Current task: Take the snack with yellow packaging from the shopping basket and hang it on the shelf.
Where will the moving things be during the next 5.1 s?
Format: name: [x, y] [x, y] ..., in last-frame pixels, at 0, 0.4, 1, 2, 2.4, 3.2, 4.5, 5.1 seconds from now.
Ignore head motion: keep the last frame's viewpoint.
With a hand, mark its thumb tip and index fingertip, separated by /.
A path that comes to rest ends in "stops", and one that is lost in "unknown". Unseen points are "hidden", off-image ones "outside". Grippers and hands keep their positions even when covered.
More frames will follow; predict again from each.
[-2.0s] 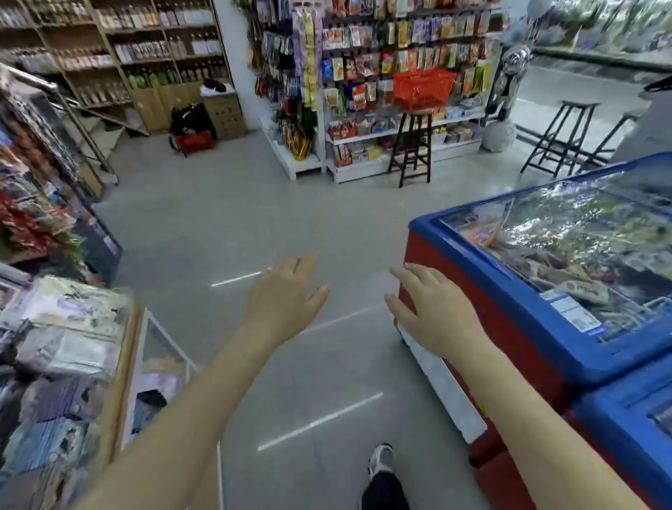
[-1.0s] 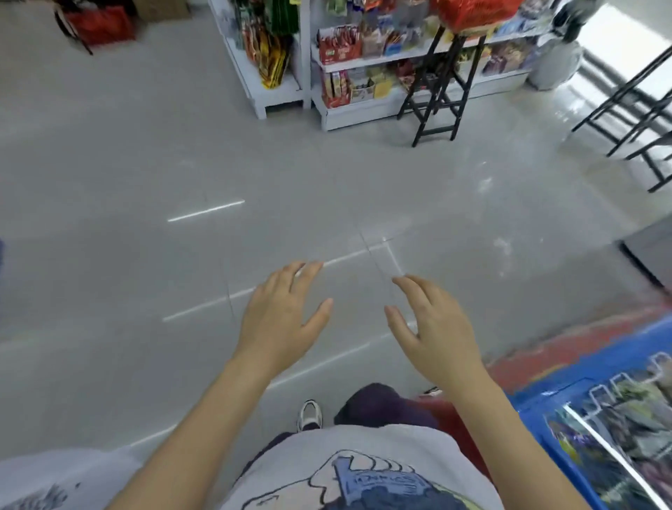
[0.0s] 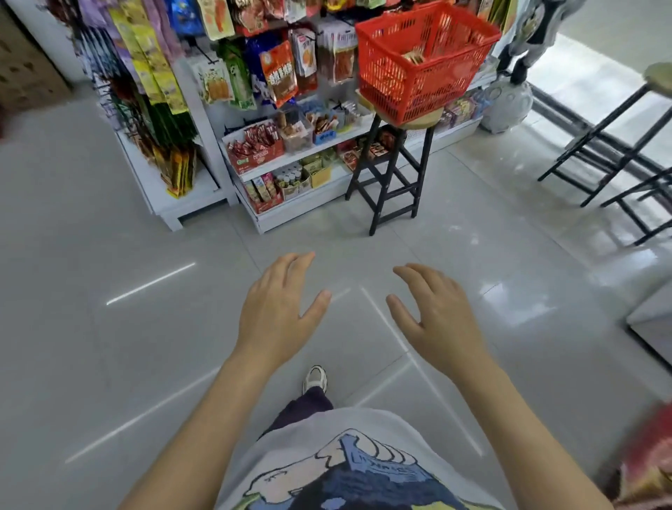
bunch of yellow snack packets: [414, 56] [414, 56] [414, 56] [413, 70] [408, 78] [401, 77] [406, 78] [419, 55]
left hand: [324, 290]/[307, 256] [388, 142]/[379, 127] [414, 44]/[400, 44] [405, 25]/[380, 18] [405, 32]/[379, 23] [402, 26]/[382, 15] [402, 55]/[396, 56] [418, 32]/[411, 44]
right hand: [394, 295]/[399, 273] [442, 160]/[447, 157] [450, 52]/[450, 52] [411, 52]/[419, 60] [416, 60]/[440, 64] [404, 55]/[423, 57] [410, 39]/[417, 73] [425, 27]/[424, 36]

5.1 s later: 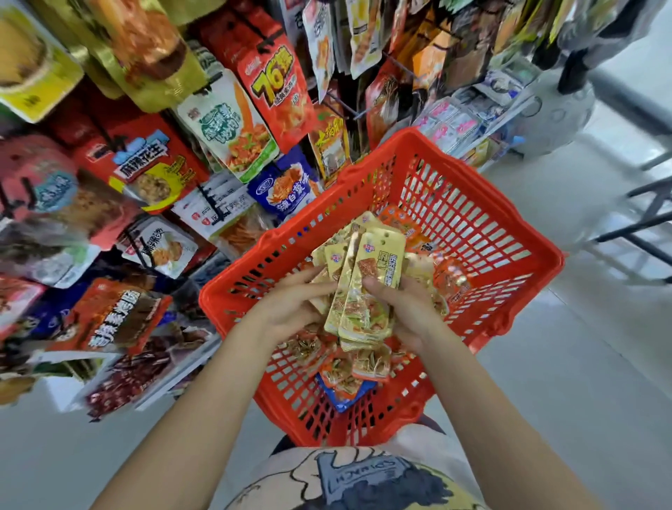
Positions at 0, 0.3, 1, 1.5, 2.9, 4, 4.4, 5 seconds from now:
bunch of yellow snack packets: [364, 286] [373, 267] [318, 258] hidden hidden hidden hidden hidden
left hand: [346, 290]/[342, 273] [329, 292]/[333, 268] [336, 237]/[348, 225] unknown
right hand: [361, 282]/[366, 271] [398, 259]/[395, 249] [330, 215]/[316, 170] unknown

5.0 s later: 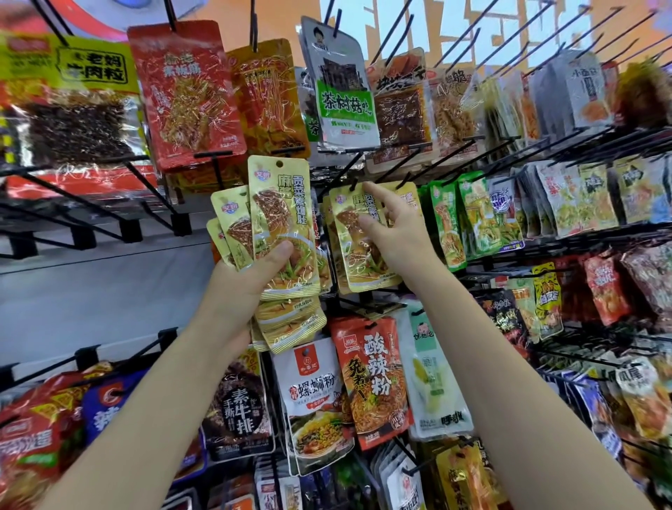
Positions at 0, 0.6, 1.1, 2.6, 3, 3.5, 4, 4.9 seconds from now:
bunch of yellow snack packets: [278, 244] [304, 262] [270, 266] [291, 276] [282, 263] [318, 258] [284, 260] [287, 246]
left hand: [294, 248]/[294, 238] [313, 244]/[317, 245] [274, 234]/[287, 239] [301, 264]/[311, 254] [294, 248]/[288, 237] [316, 231]/[323, 234] [294, 249]/[285, 240] [296, 229]/[305, 229]
right hand: [360, 213]/[365, 180] [306, 225]/[330, 216] [360, 198]/[361, 214] [355, 226]/[365, 217] [368, 224]/[383, 217] [321, 245]/[327, 241] [367, 203]/[382, 214] [342, 237]/[345, 238]

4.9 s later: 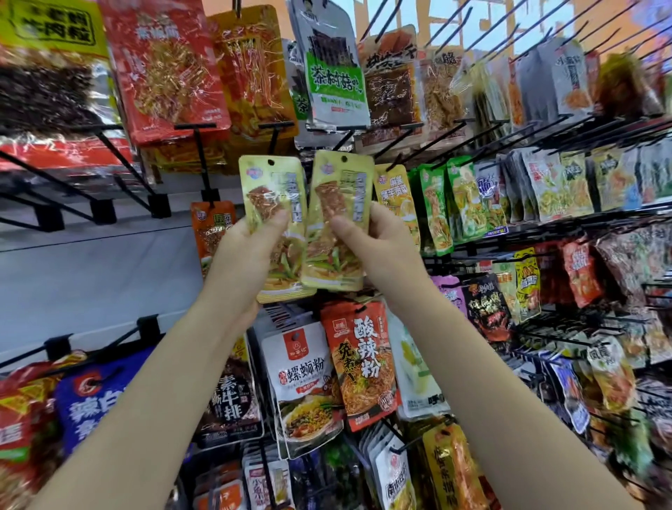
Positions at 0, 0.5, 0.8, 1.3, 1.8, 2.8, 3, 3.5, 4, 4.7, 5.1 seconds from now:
bunch of yellow snack packets: [277, 226] [261, 235] [294, 227] [362, 215] [359, 213] [340, 228] [340, 228] hidden hidden hidden hidden
left hand: [286, 209]/[295, 210] [274, 220]/[281, 230] [306, 223]/[304, 216] [340, 216]/[326, 169] [344, 223]/[334, 172] [350, 251]/[343, 207] [494, 394]/[489, 353] outside outside outside outside
right hand: [333, 218]/[336, 220] [350, 201]/[368, 228] [356, 186]/[355, 204] [352, 162]/[347, 186] [353, 157]/[356, 189] [377, 233]/[379, 215] [526, 371]/[523, 354] outside outside outside outside

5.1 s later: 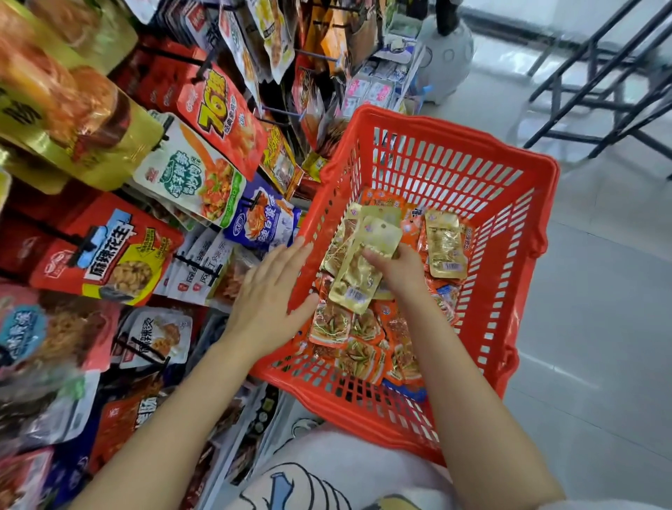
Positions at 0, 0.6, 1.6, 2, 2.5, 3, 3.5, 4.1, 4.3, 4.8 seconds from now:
bunch of yellow snack packets: [362, 258] [316, 247] [371, 229] [366, 266] outside hidden hidden hidden hidden hidden
left hand: [316, 292]/[307, 240] [315, 288]/[306, 241] [348, 254]/[346, 239] [311, 240]/[302, 242] [180, 345]/[188, 353] outside unknown
right hand: [364, 252]/[373, 249] [338, 242]/[371, 223] [354, 234]/[361, 202] [362, 240]/[367, 203] [262, 331]/[257, 309] outside unknown

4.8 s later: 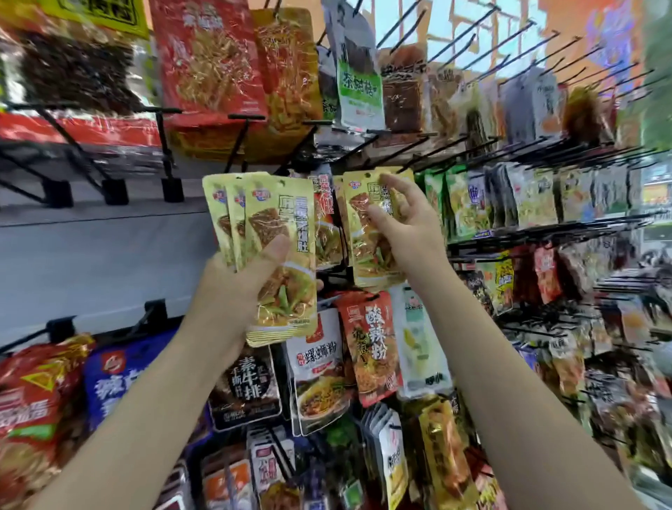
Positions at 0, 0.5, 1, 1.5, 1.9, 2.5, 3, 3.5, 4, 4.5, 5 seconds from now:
bunch of yellow snack packets: [273, 256] [313, 223] [342, 215] [310, 216] [316, 212] [317, 212] [312, 206] [348, 206] [382, 215] [377, 204] [367, 217]
left hand: [292, 239]/[285, 235] [343, 203]/[318, 208] [355, 176]/[348, 191] [328, 193]/[317, 199] [352, 184]/[318, 188] [325, 203]/[329, 208] [319, 199]/[322, 205] [363, 206]/[354, 210] [343, 225]/[326, 178] [343, 227]/[324, 180] [336, 227]/[323, 180]
right hand: [368, 203]/[379, 176] [369, 188]/[375, 167] [357, 209]/[369, 224] [381, 198]/[385, 159] [378, 190]/[373, 188] [390, 194]/[398, 175] [381, 185]/[384, 156] [364, 187]/[362, 202] [387, 184]/[381, 162] [381, 175]/[378, 152] [356, 203]/[364, 174]

